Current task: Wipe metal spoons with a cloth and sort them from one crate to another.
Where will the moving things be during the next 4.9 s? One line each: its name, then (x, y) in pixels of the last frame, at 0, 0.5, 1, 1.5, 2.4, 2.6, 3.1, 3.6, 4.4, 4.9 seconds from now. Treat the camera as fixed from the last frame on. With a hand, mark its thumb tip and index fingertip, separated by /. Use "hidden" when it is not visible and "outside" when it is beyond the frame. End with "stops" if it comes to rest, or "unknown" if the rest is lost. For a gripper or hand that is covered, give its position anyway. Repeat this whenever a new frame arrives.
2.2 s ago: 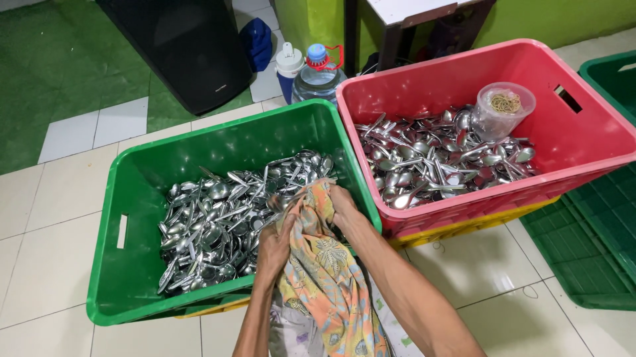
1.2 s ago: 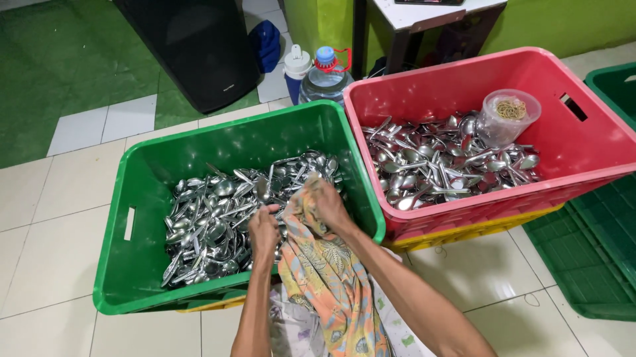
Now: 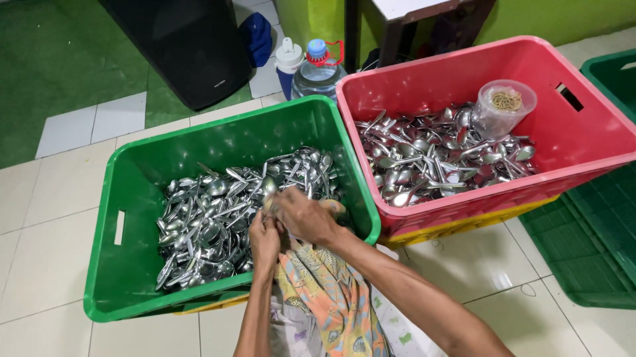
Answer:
orange and yellow patterned cloth: (324, 293) (324, 290) (323, 281) (322, 285) (323, 284) (324, 270) (323, 267) (323, 282) (322, 275) (323, 289)
metal spoon: (267, 198) (284, 196) (287, 206) (283, 204) (282, 205) (291, 198) (288, 200) (290, 206) (282, 191) (271, 207)
left hand: (272, 213)/(280, 215) (279, 218)/(288, 220) (286, 217)/(293, 221) (276, 215)/(286, 218) (280, 215)/(287, 222) (284, 214)/(292, 222) (284, 216)/(292, 224) (287, 217)/(294, 227) (282, 211)/(293, 226) (264, 203)/(261, 193)
right hand: (282, 212)/(271, 196) (288, 202)/(281, 188) (302, 181)/(300, 178) (290, 197)/(288, 187) (294, 186)/(295, 178) (318, 186)/(314, 185) (323, 172)/(314, 171) (301, 185)/(304, 176) (283, 196)/(279, 195) (275, 217)/(280, 218)

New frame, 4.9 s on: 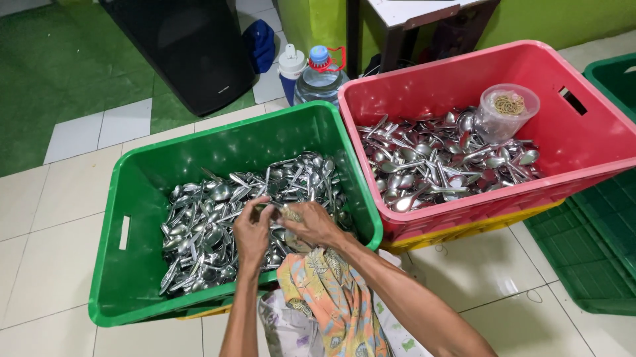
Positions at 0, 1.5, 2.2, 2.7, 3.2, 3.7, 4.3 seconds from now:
orange and yellow patterned cloth: (326, 293) (320, 282) (313, 284) (308, 270) (316, 273) (325, 268) (323, 266)
left hand: (268, 206)/(265, 197) (269, 229)/(274, 232) (297, 175)/(280, 165) (261, 194)/(265, 191) (277, 201)/(283, 196) (290, 238)/(283, 226) (287, 225)/(280, 220)
right hand: (279, 221)/(284, 221) (305, 180)/(295, 189) (301, 201)/(301, 195) (307, 209)/(304, 211) (310, 183)/(309, 180) (295, 198)/(313, 191) (304, 197)/(307, 182)

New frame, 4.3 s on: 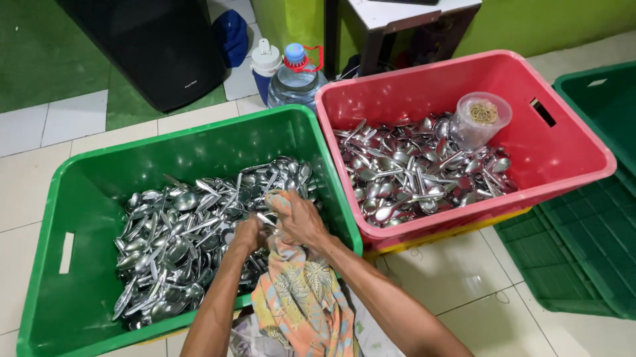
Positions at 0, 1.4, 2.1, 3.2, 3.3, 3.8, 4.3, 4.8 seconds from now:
orange and yellow patterned cloth: (301, 286) (306, 311) (304, 294) (304, 295) (303, 291) (306, 292) (305, 318) (303, 317)
metal spoon: (264, 219) (265, 226) (277, 197) (265, 221) (259, 214) (229, 232) (222, 236) (230, 220)
left hand: (264, 235)/(256, 229) (254, 236)/(262, 240) (255, 227)/(264, 237) (289, 240)/(298, 246) (282, 232)/(275, 252) (236, 225)/(244, 206) (234, 223)/(252, 231) (239, 224)/(253, 216)
right hand: (282, 211)/(285, 194) (282, 207)/(277, 201) (279, 201)/(269, 195) (288, 193)/(285, 191) (289, 191)/(285, 190) (290, 198)/(286, 196) (263, 243)/(253, 225) (251, 236)/(256, 233)

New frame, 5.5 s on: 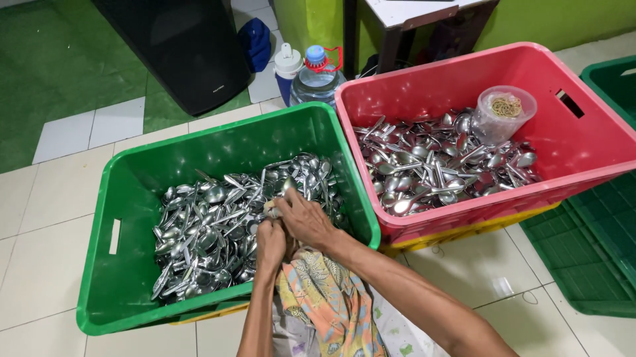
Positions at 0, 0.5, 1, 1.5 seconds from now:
orange and yellow patterned cloth: (322, 296) (324, 289) (322, 293) (322, 267)
left hand: (276, 220)/(287, 229) (274, 219)/(280, 229) (271, 212)/(273, 209) (275, 212)/(286, 219)
right hand: (282, 214)/(277, 198) (281, 196)/(280, 186) (286, 200)/(282, 192) (314, 175)/(313, 171)

